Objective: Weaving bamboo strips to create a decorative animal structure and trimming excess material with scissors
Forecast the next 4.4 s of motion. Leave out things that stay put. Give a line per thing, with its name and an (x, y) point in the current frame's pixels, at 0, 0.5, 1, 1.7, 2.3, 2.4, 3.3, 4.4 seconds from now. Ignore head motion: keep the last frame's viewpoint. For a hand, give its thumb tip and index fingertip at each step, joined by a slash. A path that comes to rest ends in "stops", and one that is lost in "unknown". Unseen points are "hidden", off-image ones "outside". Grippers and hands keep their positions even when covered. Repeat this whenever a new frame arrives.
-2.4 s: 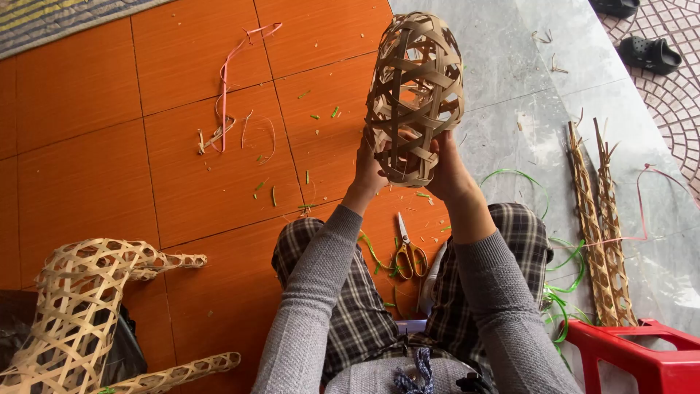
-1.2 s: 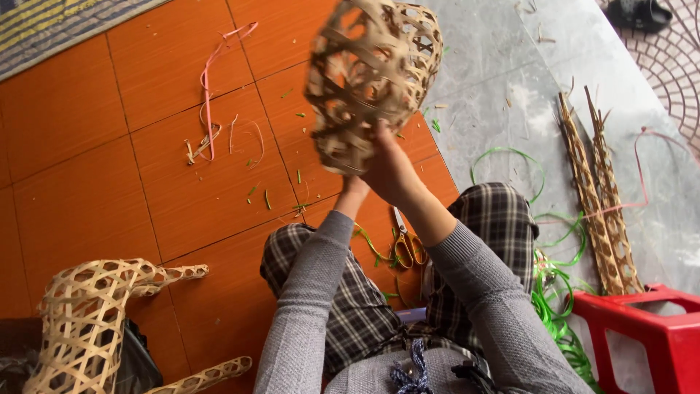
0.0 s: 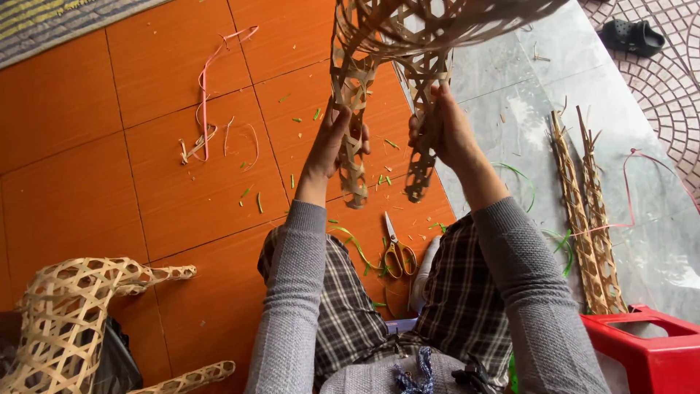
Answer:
woven bamboo animal frame: (405, 33) (391, 39) (396, 31) (292, 32) (205, 66) (203, 67) (296, 45) (291, 65)
yellow-handled scissors: (396, 250) (396, 250) (396, 250) (396, 250) (396, 245) (395, 243) (379, 203) (382, 197)
left hand: (347, 107)/(348, 87) (335, 113)/(338, 87) (342, 116)/(371, 134) (284, 102)/(299, 95) (222, 119)/(240, 122) (225, 115)/(243, 119) (270, 98)/(281, 96) (269, 105)/(283, 106)
right hand: (445, 85)/(424, 89) (444, 95)/(421, 100) (447, 91)/(423, 74) (413, 164)/(419, 154) (406, 259)/(406, 252) (403, 261)/(404, 247) (431, 192)/(391, 198) (397, 198)/(394, 196)

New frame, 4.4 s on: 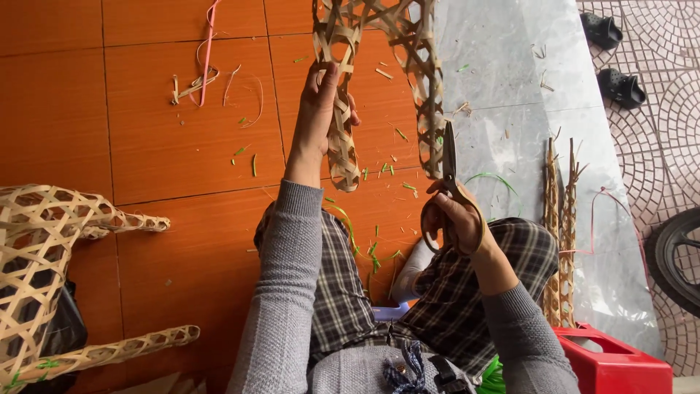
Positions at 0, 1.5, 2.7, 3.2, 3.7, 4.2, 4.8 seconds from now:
woven bamboo animal frame: (366, 27) (350, 31) (316, 30) (323, 30) (358, 52) (405, 42) (409, 28)
yellow-handled scissors: (450, 192) (438, 165) (419, 193) (414, 197) (471, 173) (541, 179) (571, 160)
left hand: (334, 65)/(340, 70) (350, 82)/(343, 98) (362, 70)/(367, 71) (363, 72)/(366, 70) (386, 92)/(378, 102) (381, 111)/(345, 80) (382, 100)/(375, 102)
right hand: (436, 194)/(430, 192) (408, 170)/(409, 150) (433, 186)/(389, 209) (403, 194)/(383, 212) (398, 174)/(408, 162) (448, 157)/(446, 153) (486, 159)/(492, 151)

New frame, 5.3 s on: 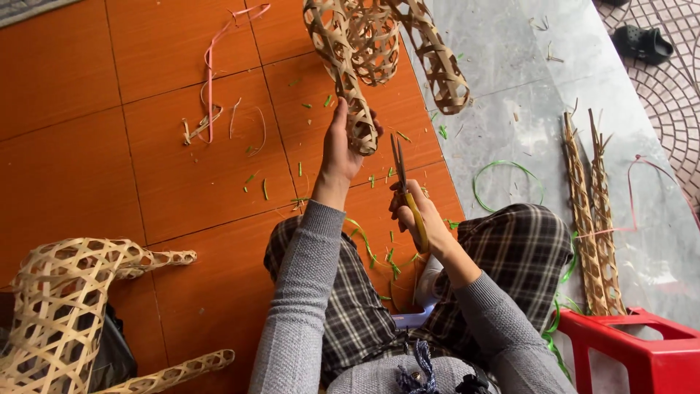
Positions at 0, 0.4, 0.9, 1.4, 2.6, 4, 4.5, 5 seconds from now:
woven bamboo animal frame: (361, 38) (361, 33) (316, 39) (362, 45) (385, 77) (419, 49) (459, 49) (406, 49)
yellow-handled scissors: (405, 195) (397, 210) (414, 190) (416, 163) (432, 166) (403, 243) stops
left hand: (343, 97)/(358, 102) (357, 98)/(364, 95) (368, 102)/(347, 82) (357, 107)/(374, 98) (366, 102)/(382, 105) (382, 130)/(373, 126) (417, 140)/(418, 143) (274, 70)/(272, 77)
right hand: (395, 207)/(392, 191) (395, 222)/(377, 205) (402, 212)/(410, 181) (406, 173)/(419, 150) (420, 167)/(426, 165) (435, 171)/(440, 148) (417, 143)/(443, 110) (513, 152)/(493, 104)

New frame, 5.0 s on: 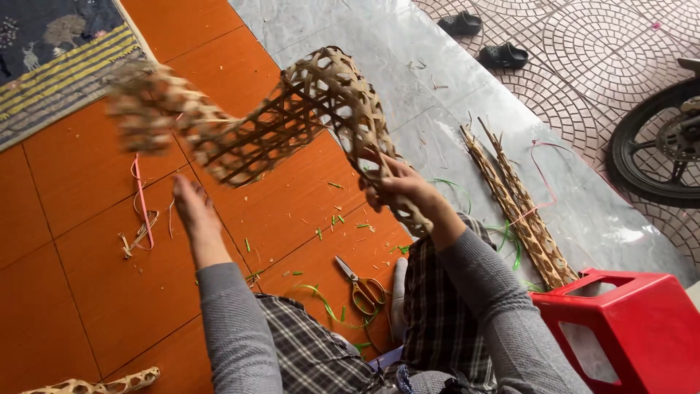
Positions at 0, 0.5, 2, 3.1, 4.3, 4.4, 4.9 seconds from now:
woven bamboo animal frame: (268, 131) (249, 158) (313, 151) (314, 151) (230, 125) (223, 133) (234, 141)
narrow woven bamboo leg tube: (527, 208) (527, 208) (527, 208) (527, 208) (514, 159) (508, 123) (202, 167)
left hand: (172, 174)/(177, 178) (210, 193)/(211, 172) (316, 197)/(291, 172) (313, 189)/(281, 176) (222, 179)/(234, 179) (219, 179)/(235, 178) (223, 178)/(241, 164)
right hand: (381, 184)/(359, 151) (386, 168)/(397, 144) (348, 184)/(327, 188) (476, 191)/(478, 185) (509, 192)/(511, 200) (497, 176)/(499, 165) (321, 223)/(318, 212)

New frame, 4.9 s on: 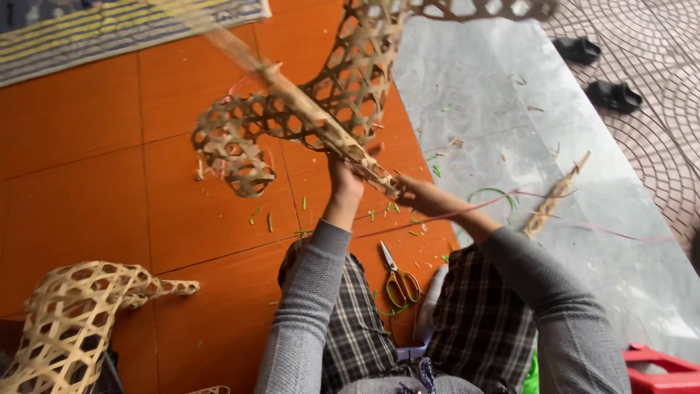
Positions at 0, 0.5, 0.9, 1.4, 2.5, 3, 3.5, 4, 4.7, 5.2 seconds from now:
woven bamboo animal frame: (345, 93) (341, 101) (403, 142) (308, 97) (335, 94) (366, 101) (363, 105) (362, 108) (354, 108) (349, 110)
narrow woven bamboo leg tube: (306, 109) (392, 98) (439, 135) (501, 205) (525, 207) (511, 213) (495, 209) (425, 206) (437, 208) (445, 210)
left hand: (325, 124)/(341, 118) (350, 130)/(328, 125) (396, 163)/(385, 154) (333, 130)/(294, 122) (336, 146)/(310, 116) (367, 156)/(357, 141) (363, 152)/(335, 135) (364, 156)/(340, 142) (355, 150)/(335, 141) (348, 147)/(329, 138)
right hand: (388, 199)/(389, 187) (427, 132)/(412, 110) (494, 100)/(462, 107) (399, 153)/(387, 132) (397, 155)/(384, 142) (392, 151)/(397, 153) (385, 150)/(395, 159) (386, 158)/(393, 149) (381, 155)/(382, 142) (375, 163)/(372, 142)

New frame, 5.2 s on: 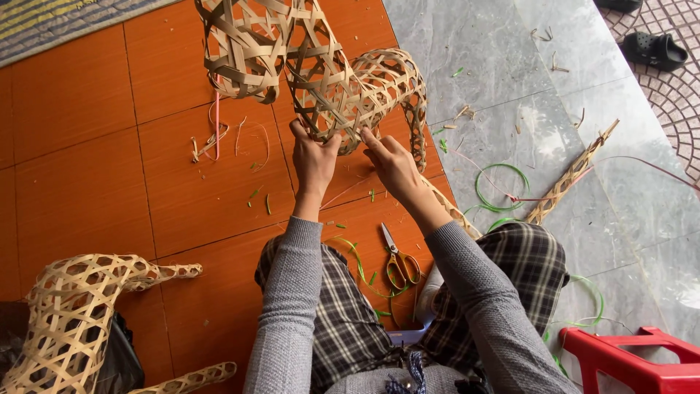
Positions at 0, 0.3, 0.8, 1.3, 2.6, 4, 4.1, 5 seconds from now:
woven bamboo animal frame: (334, 93) (339, 85) (339, 77) (335, 66) (302, 75) (305, 97) (309, 95) (333, 103)
narrow woven bamboo leg tube: (443, 202) (450, 204) (444, 198) (411, 217) (389, 219) (389, 212) (389, 212) (397, 217)
left hand: (334, 136)/(313, 126) (339, 136)/(318, 122) (348, 140)/(326, 128) (351, 141)/(323, 128) (330, 140)/(309, 131) (320, 154)/(298, 139) (320, 155)/(300, 140) (331, 158)/(313, 138)
right hand: (366, 151)/(362, 129) (370, 149)/(373, 135) (370, 138)/(377, 137) (371, 133)/(378, 129) (356, 151)/(362, 132) (346, 153)/(347, 131) (347, 156)/(346, 132) (361, 168)/(368, 163)

